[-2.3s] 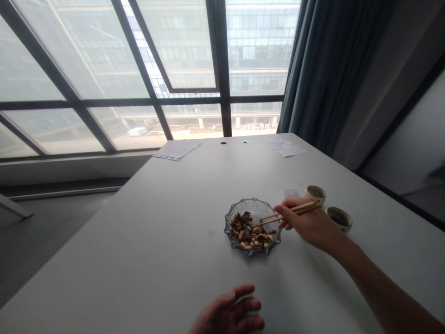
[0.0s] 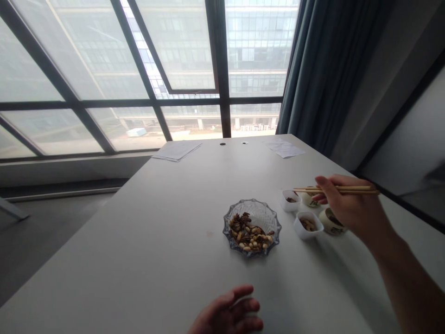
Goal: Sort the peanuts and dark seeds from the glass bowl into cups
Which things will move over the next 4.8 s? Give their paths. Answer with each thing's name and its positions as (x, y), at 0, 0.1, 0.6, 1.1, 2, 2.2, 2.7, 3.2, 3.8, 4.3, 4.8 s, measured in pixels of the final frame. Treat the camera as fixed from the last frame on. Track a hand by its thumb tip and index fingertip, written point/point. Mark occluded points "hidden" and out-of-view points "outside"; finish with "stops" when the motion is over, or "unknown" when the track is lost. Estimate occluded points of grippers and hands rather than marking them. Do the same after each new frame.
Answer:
pair of wooden chopsticks: (336, 190) (337, 190) (297, 220) (321, 204) (290, 218) (291, 217) (332, 191) (290, 221) (319, 206) (351, 183) (292, 215)
right hand: (317, 178)/(318, 192) (315, 180)/(317, 193) (279, 212)/(293, 231) (300, 192)/(305, 211) (273, 208)/(279, 225) (278, 204)/(280, 219) (311, 181)/(313, 194) (273, 216)/(281, 232) (299, 194)/(300, 208) (334, 171)/(332, 182) (275, 207)/(281, 220)

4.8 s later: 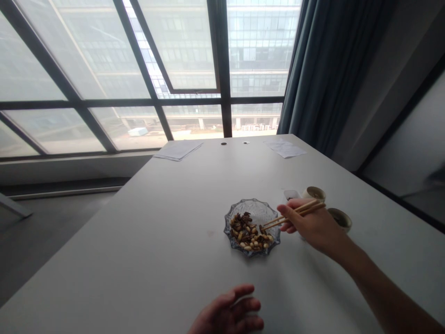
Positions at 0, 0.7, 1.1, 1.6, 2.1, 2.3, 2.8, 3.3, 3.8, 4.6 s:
pair of wooden chopsticks: (293, 215) (288, 218) (336, 193) (306, 215) (291, 221) (289, 220) (331, 196) (332, 199) (296, 221) (306, 212)
right hand: (276, 207)/(282, 220) (272, 207)/(279, 224) (315, 180)/(315, 195) (287, 204)/(291, 219) (273, 212)/(281, 231) (271, 212)/(282, 229) (311, 182)/(312, 199) (308, 189)/(311, 203) (277, 214)/(286, 231) (286, 201)/(290, 218)

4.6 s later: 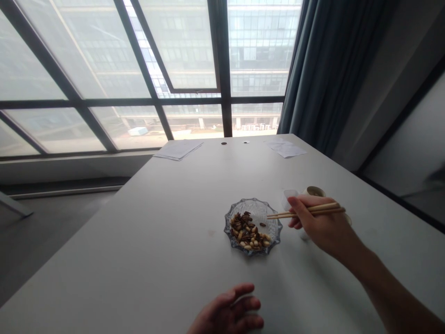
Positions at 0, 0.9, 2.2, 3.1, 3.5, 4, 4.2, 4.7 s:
pair of wooden chopsticks: (306, 212) (327, 199) (321, 208) (300, 220) (318, 211) (369, 200) (359, 196) (359, 195)
right hand: (286, 200)/(290, 218) (306, 184)/(305, 200) (302, 195)/(300, 208) (281, 212)/(289, 229) (298, 200)/(300, 212) (335, 187)/(334, 196) (330, 182)/(329, 192) (328, 179)/(326, 190)

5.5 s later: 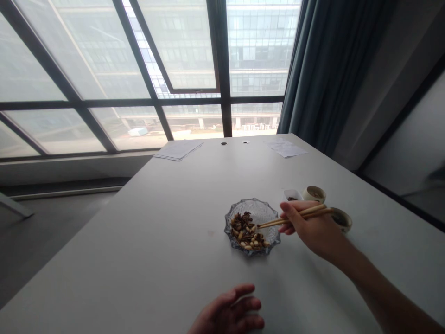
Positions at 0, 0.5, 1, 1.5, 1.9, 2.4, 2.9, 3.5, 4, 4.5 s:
pair of wooden chopsticks: (296, 217) (336, 189) (289, 222) (290, 219) (297, 216) (293, 218) (364, 181) (326, 200) (291, 221) (296, 217)
right hand: (280, 204)/(281, 218) (318, 177)/(318, 189) (271, 219)/(277, 231) (274, 214)/(279, 226) (280, 210)/(287, 221) (276, 210)/(287, 226) (349, 163)/(347, 178) (306, 191)/(309, 204) (273, 217)/(282, 230) (282, 206)/(283, 220)

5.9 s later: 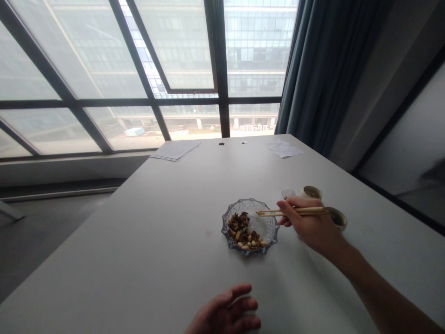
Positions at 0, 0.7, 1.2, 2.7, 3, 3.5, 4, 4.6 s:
pair of wooden chopsticks: (293, 212) (358, 204) (302, 218) (296, 216) (362, 188) (337, 193) (287, 225) (346, 191)
right hand: (278, 203)/(284, 218) (331, 192)/(336, 206) (281, 210)/(288, 226) (280, 203)/(282, 220) (341, 165)/(336, 182) (314, 181)/(313, 192) (271, 219)/(277, 234) (323, 177)/(323, 192)

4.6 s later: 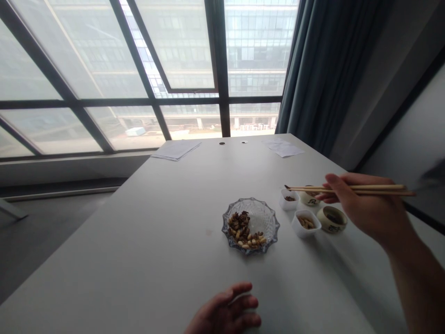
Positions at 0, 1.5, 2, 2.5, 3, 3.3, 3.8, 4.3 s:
pair of wooden chopsticks: (346, 190) (287, 221) (339, 189) (308, 214) (285, 226) (283, 228) (281, 228) (330, 192)
right hand: (323, 176)/(323, 191) (271, 216)/(279, 232) (320, 176)/(320, 187) (288, 211)/(293, 223) (267, 225)/(273, 234) (264, 227)/(275, 239) (263, 224)/(277, 238) (312, 184)/(312, 193)

